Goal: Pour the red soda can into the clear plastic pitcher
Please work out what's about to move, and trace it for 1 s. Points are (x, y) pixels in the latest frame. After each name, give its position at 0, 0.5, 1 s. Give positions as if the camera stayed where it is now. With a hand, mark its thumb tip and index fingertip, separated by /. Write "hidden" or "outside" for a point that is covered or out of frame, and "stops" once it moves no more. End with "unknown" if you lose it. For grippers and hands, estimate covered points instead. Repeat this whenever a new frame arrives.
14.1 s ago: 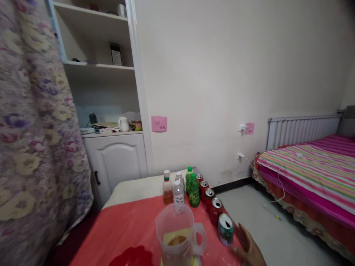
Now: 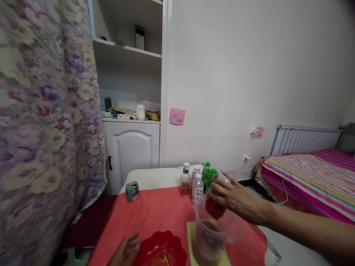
red soda can: (217, 202) (219, 205) (224, 198)
right hand: (218, 200)/(208, 196) (221, 200)/(210, 195) (231, 197)/(217, 188)

